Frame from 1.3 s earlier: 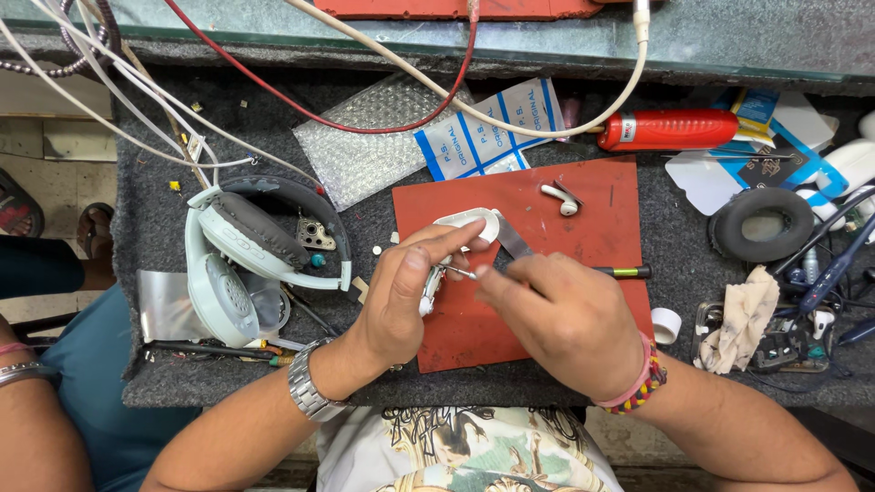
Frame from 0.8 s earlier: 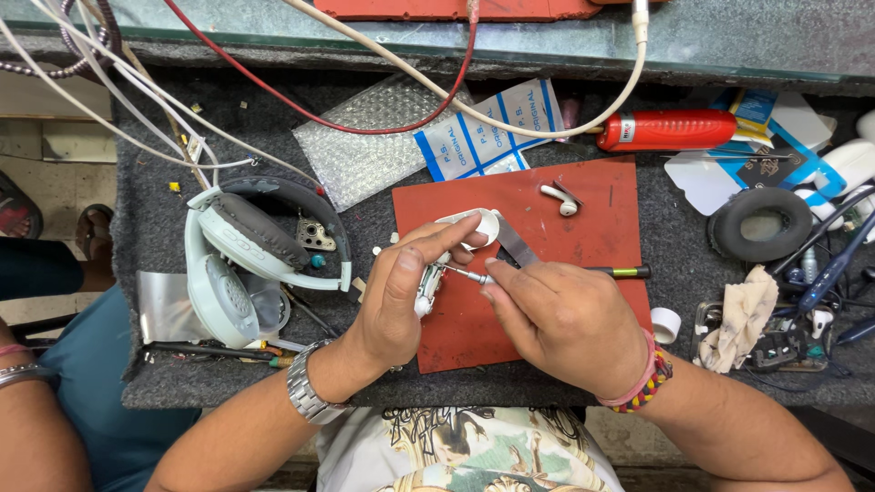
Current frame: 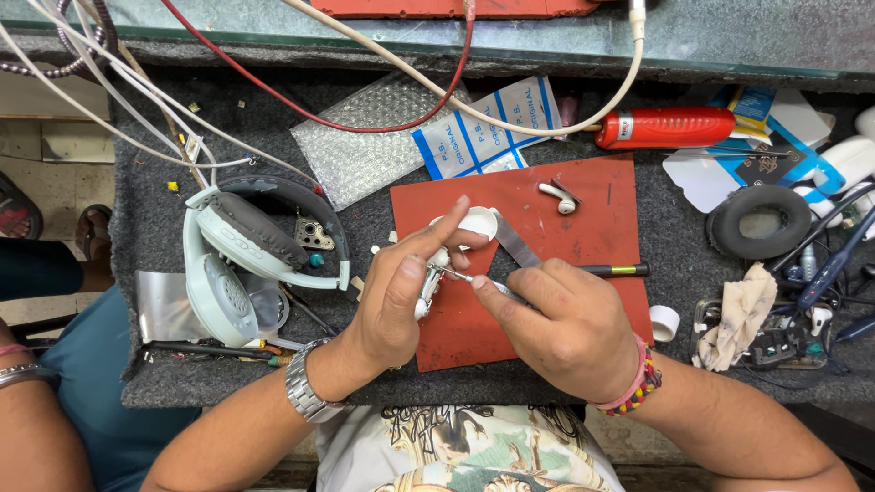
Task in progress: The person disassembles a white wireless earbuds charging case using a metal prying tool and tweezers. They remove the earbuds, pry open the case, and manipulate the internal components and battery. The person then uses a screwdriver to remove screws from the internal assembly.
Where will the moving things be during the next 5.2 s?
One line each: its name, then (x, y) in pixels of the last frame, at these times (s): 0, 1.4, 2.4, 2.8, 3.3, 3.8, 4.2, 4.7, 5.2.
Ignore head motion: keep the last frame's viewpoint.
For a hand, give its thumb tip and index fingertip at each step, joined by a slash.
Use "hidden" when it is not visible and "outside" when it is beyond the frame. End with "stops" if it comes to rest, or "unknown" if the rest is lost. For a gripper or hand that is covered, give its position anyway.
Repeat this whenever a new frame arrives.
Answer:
silver precision screwdriver: (498, 287) (475, 287) (487, 287) (497, 289) (477, 277) (499, 284) (484, 276) (485, 280) (480, 271)
left hand: (415, 261)/(469, 202) (429, 277)/(473, 214) (427, 272)/(475, 208) (426, 268)/(472, 206) (423, 262)/(469, 200) (425, 264)/(468, 202) (426, 256)/(470, 195) (428, 262)/(469, 199) (424, 254)/(467, 194)

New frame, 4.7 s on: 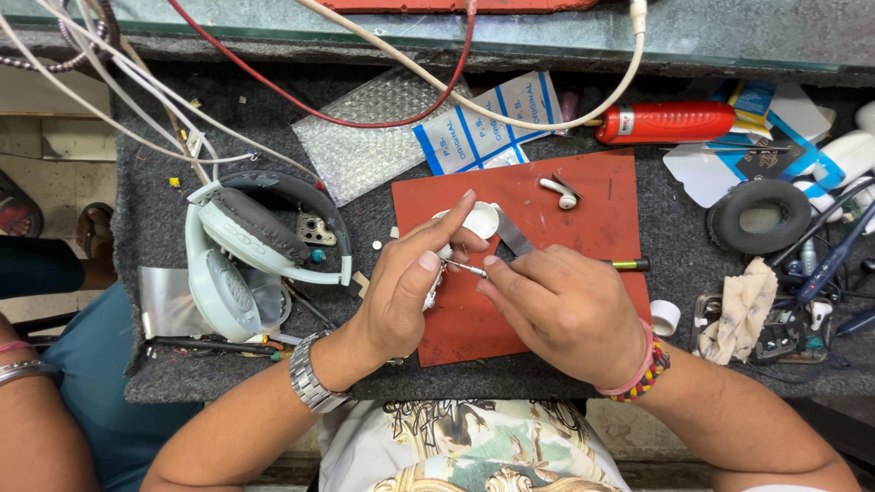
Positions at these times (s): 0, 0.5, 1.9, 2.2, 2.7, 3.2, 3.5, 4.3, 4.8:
white earbud case inner assembly: (437, 276) (438, 271) (437, 272) (436, 267) (414, 252) (417, 256) (429, 257) (421, 266) (415, 257)
silver precision screwdriver: (487, 275) (482, 266) (496, 269) (508, 257) (496, 290) (495, 287) (491, 290) stops
left hand: (430, 256)/(470, 194) (426, 248)/(469, 189) (426, 246)/(468, 188) (414, 233)/(458, 180) (367, 202)/(443, 181) (380, 214)/(449, 188) (428, 253)/(460, 200) (422, 255)/(449, 210) (413, 244)/(440, 199)
right hand: (493, 290)/(490, 269) (502, 287)/(492, 264) (503, 287)/(489, 265) (507, 275)/(503, 247) (493, 306)/(495, 286) (492, 302)/(494, 284) (488, 302)/(490, 283) (498, 322)/(470, 289) (484, 316)/(461, 285)

